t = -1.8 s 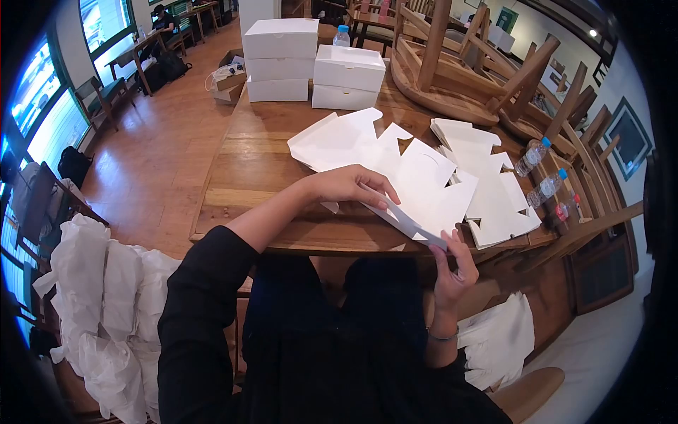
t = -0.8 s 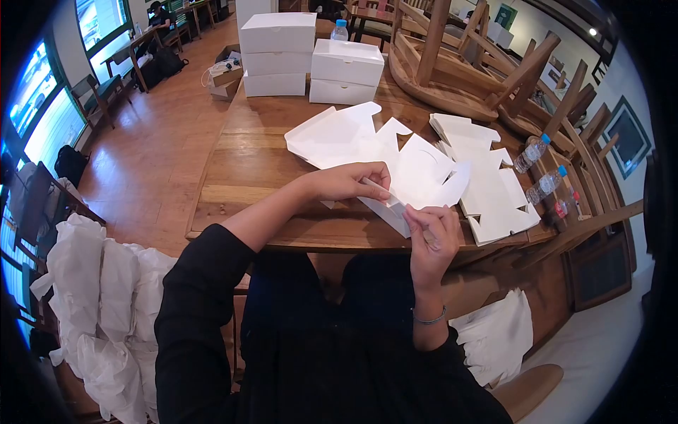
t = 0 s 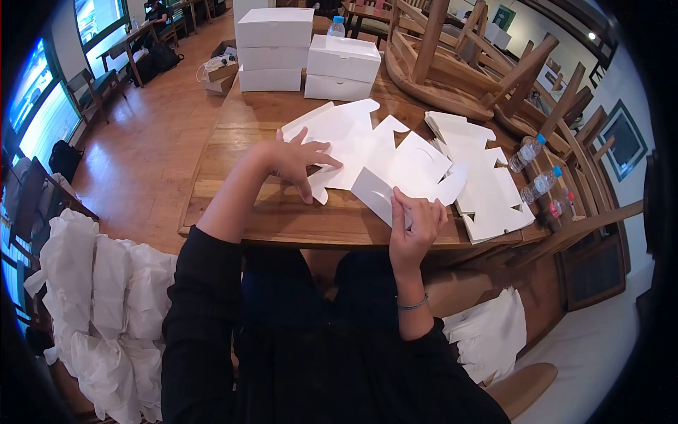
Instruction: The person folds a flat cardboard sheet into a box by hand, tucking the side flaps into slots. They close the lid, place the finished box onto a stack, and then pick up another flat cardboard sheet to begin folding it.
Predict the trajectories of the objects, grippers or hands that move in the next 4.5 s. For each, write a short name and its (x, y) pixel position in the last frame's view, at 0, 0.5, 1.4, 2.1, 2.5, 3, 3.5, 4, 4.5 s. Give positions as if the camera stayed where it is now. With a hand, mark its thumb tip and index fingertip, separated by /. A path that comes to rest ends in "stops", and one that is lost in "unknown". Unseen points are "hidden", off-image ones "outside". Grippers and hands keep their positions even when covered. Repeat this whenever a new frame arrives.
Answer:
white cardboard folding box: (386, 161) (388, 161) (394, 157) (396, 160) (396, 160) (397, 152) (396, 149) (391, 143) (382, 145)
left hand: (306, 206)/(333, 169) (332, 156)/(325, 150) (370, 170)/(370, 168) (368, 182)/(375, 181) (369, 179)/(376, 179) (384, 199)/(389, 192) (384, 196)/(376, 188) (387, 183)/(364, 182) (373, 166)/(377, 168)
right hand: (395, 200)/(396, 192) (395, 199)/(396, 192) (393, 201)/(393, 194) (392, 204)/(393, 198) (391, 207)/(389, 203) (391, 206)/(396, 199) (447, 179)/(468, 171) (445, 170)/(463, 166) (439, 183)/(462, 166)

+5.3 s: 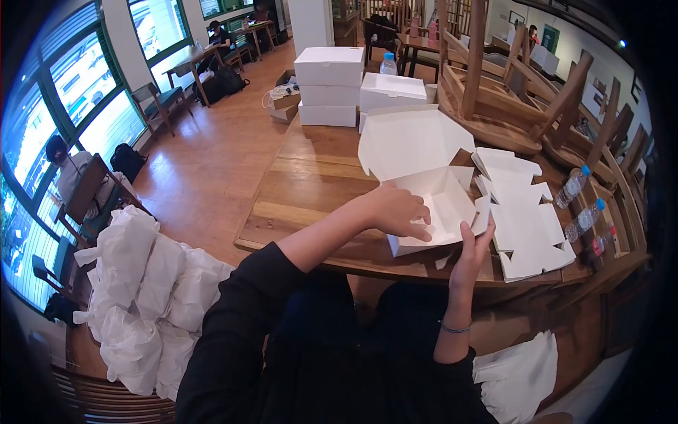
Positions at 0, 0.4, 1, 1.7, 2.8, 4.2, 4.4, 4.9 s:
white cardboard folding box: (426, 182) (404, 180) (401, 178) (403, 179) (396, 177) (385, 184) (383, 183) (387, 178)
left hand: (430, 235)/(420, 224) (452, 193)/(425, 209) (437, 196)/(434, 212) (441, 199)/(434, 212) (440, 201)/(427, 223) (425, 216)/(406, 232) (419, 219)/(401, 236) (390, 239)/(374, 237)
right hand: (465, 223)/(483, 204) (457, 226)/(457, 215) (458, 223)/(453, 221) (463, 229)/(459, 219) (454, 224)/(451, 228) (423, 228)/(423, 226) (419, 231)/(421, 225) (418, 236)/(418, 219)

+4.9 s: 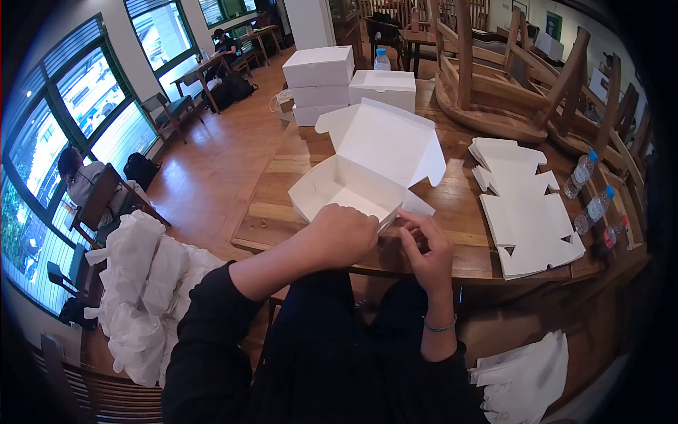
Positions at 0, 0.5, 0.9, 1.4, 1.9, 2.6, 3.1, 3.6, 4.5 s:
white cardboard folding box: (369, 173) (369, 172) (369, 171) (367, 171) (372, 171) (391, 175) stops
left hand: (373, 235)/(359, 233) (376, 240)/(366, 234) (374, 242)/(366, 235) (372, 240)/(361, 235) (376, 233)/(367, 227) (382, 237)/(372, 230) (383, 237)/(373, 230) (382, 241)/(377, 231) (388, 236)/(384, 229)
right hand: (403, 231)/(401, 213) (431, 223)/(425, 205) (412, 227)/(410, 202) (406, 230)/(403, 210) (406, 236)/(401, 216) (417, 219)/(422, 212) (413, 222)/(413, 216) (403, 229)/(401, 225) (399, 232)/(394, 220)

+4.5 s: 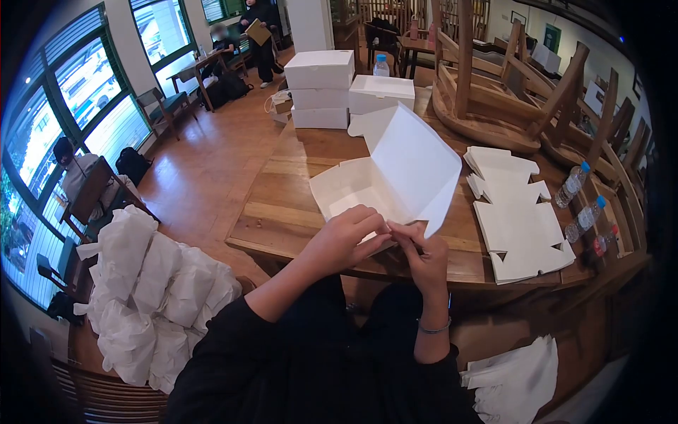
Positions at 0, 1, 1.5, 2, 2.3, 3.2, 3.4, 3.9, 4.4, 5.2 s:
white cardboard folding box: (386, 179) (392, 183) (391, 184) (390, 184) (390, 184) (392, 194) (392, 195) (390, 194) (373, 194) (379, 192)
left hand: (385, 239)/(382, 232) (383, 245)/(382, 237) (370, 244)/(377, 234) (370, 246)/(375, 241) (366, 240)/(370, 231) (329, 197)/(337, 178) (330, 197)/(339, 183) (319, 166)/(317, 161) (316, 154)/(316, 144) (329, 170)/(327, 169)
right hand: (396, 236)/(392, 224) (398, 234)/(397, 225) (399, 234)/(397, 228) (399, 236)/(394, 227) (397, 238)/(393, 228) (446, 224)/(452, 198) (456, 228)/(463, 198) (461, 186)/(469, 171) (440, 195)/(444, 187) (427, 194)/(442, 174)

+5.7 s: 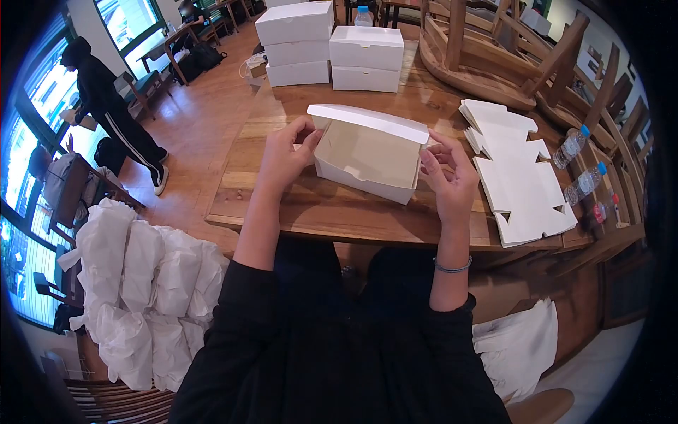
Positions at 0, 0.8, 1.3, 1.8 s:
left hand: (319, 131)/(313, 135) (316, 127)/(314, 123) (316, 129)/(315, 125) (318, 129)/(319, 114)

